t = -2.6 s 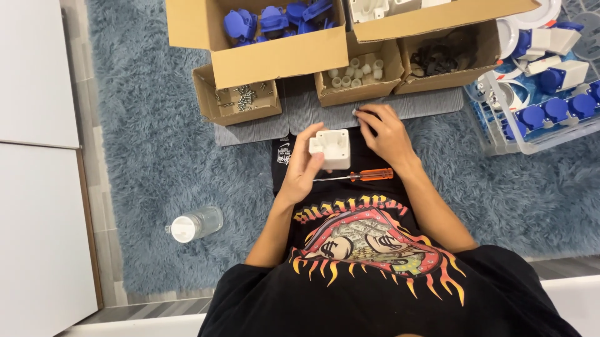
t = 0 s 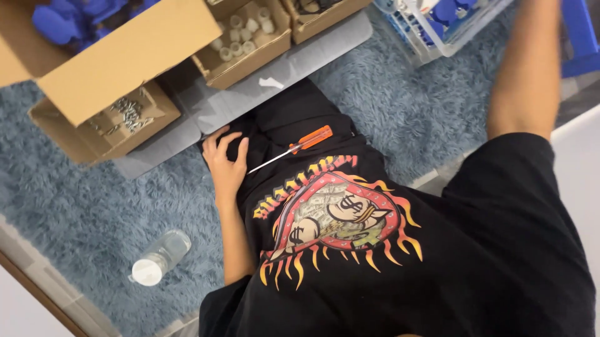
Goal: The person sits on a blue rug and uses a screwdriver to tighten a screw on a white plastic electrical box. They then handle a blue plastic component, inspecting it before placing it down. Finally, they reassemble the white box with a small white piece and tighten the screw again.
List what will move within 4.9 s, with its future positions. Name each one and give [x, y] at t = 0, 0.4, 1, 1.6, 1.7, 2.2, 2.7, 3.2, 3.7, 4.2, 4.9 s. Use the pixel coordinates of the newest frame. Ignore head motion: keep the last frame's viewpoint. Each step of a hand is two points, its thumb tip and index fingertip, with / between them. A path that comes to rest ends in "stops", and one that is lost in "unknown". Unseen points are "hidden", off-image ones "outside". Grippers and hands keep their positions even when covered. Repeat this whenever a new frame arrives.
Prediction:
white socket box with blue cover: hidden hidden outside [333, 102] [292, 126] [217, 142] [212, 130] stops
small white plastic gland nut: hidden hidden hidden hidden hidden [228, 136] [220, 119] [214, 122] stops
left hand: [246, 140]/[241, 136] [243, 143]/[238, 139] [239, 149]/[236, 147] [278, 167]/[261, 154] [283, 163]/[271, 149] [237, 143]/[221, 126] [218, 128]/[214, 109] [220, 121]/[213, 122] [217, 127]/[224, 121] [229, 113]/[210, 116] [226, 117]/[211, 110]

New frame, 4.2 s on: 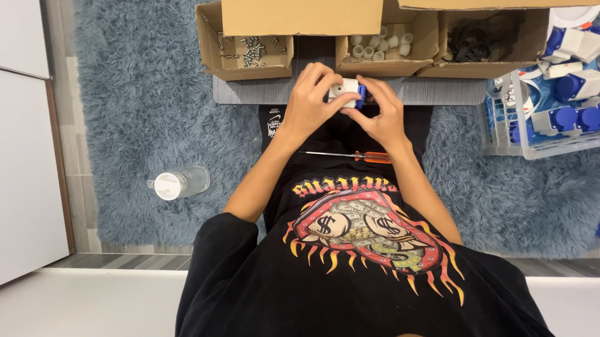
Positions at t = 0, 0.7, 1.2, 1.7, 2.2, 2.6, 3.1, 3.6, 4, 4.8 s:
orange-handled screwdriver: [361, 156] [361, 156] [361, 156] [361, 156] [361, 156] [361, 156] [361, 156] [361, 156] [361, 156] [395, 142]
small white plastic gland nut: [337, 90] [340, 89] [339, 90] [339, 93] [338, 89] [335, 71] [341, 71] [350, 68] [355, 54] hidden
left hand: [356, 92]/[341, 84] [351, 93]/[347, 80] [344, 95]/[351, 86] [341, 100]/[348, 89] [351, 96]/[344, 86] [334, 77]/[345, 61] [338, 79]/[337, 59] [357, 74]/[353, 64] [360, 58]/[358, 50] [356, 81]/[347, 78]
right hand: [342, 106]/[359, 77] [342, 106]/[359, 76] [342, 109]/[359, 80] [343, 107]/[359, 80] [342, 109]/[359, 79] [341, 110]/[358, 81] [342, 110]/[358, 81] [343, 112]/[360, 81] [367, 127]/[382, 103] [408, 144]/[414, 135]

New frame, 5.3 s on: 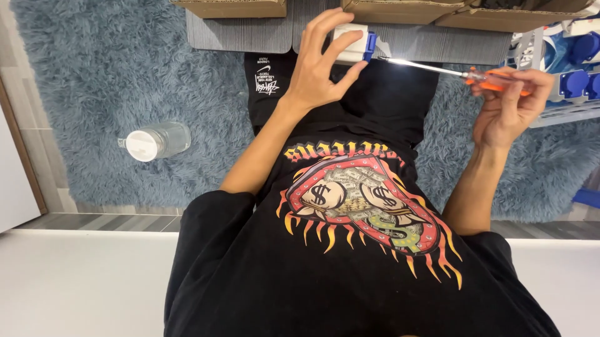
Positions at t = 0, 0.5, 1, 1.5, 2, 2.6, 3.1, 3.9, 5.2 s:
orange-handled screwdriver: [472, 77] [467, 72] [459, 74] stops
right hand: [517, 80]/[520, 77] [507, 73]/[510, 70] [492, 68]/[492, 72] [474, 82]/[482, 72] [473, 78]/[482, 72] [473, 78]/[478, 73] [477, 69]/[473, 72] [476, 75]/[478, 71] [471, 78]/[476, 73]

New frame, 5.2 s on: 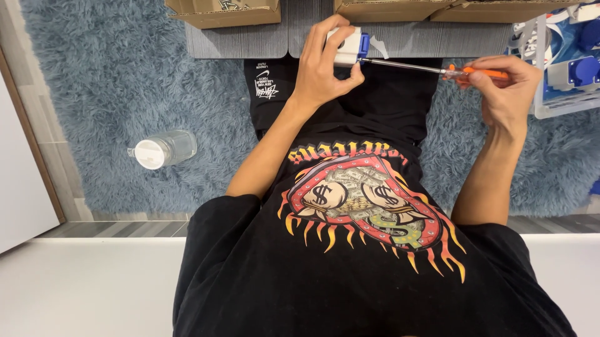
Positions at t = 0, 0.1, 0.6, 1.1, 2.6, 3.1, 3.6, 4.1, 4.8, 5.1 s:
orange-handled screwdriver: [453, 72] [452, 72] [453, 73] [452, 70] [464, 74] [476, 71] [476, 57] [473, 63] [458, 66] [455, 65]
small metal screw: [361, 60] [361, 61] [363, 60] [362, 58] [369, 62] outside hidden hidden hidden hidden
left hand: [358, 60]/[352, 30] [358, 60]/[352, 31] [358, 60]/[353, 29] [358, 59]/[353, 25] [366, 63]/[367, 56] [290, 1]/[280, 5] [350, 51]/[326, 36] [366, 63]/[347, 28] [352, 56]/[347, 49] [356, 56]/[346, 50]
right hand: [469, 72]/[474, 66] [466, 77]/[477, 67] [472, 64]/[471, 66] [475, 69]/[471, 59] [480, 86]/[491, 77] [497, 84]/[505, 78] [509, 64]/[519, 62] [524, 62]/[525, 62] [509, 64]/[511, 62] [507, 62]/[507, 61]

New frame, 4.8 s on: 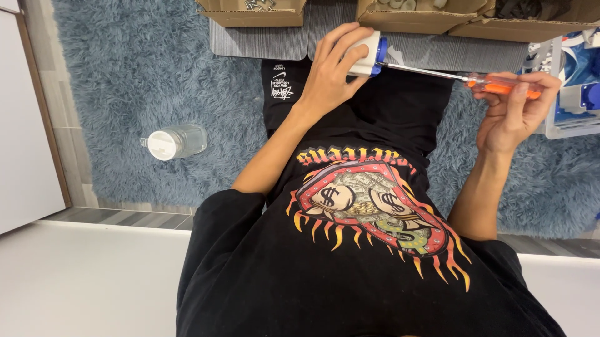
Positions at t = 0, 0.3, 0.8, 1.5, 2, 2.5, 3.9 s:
left hand: [369, 64]/[365, 57] [372, 65]/[364, 58] [383, 77]/[368, 53] [382, 77]/[369, 53] [383, 77]/[369, 52] [383, 76]/[369, 52] [382, 74]/[382, 46]
right hand: [523, 82]/[525, 80] [521, 80]/[520, 79] [499, 84]/[506, 80] [488, 80]/[490, 78] [486, 89]/[491, 74] [486, 82]/[489, 80] [483, 87]/[490, 82]

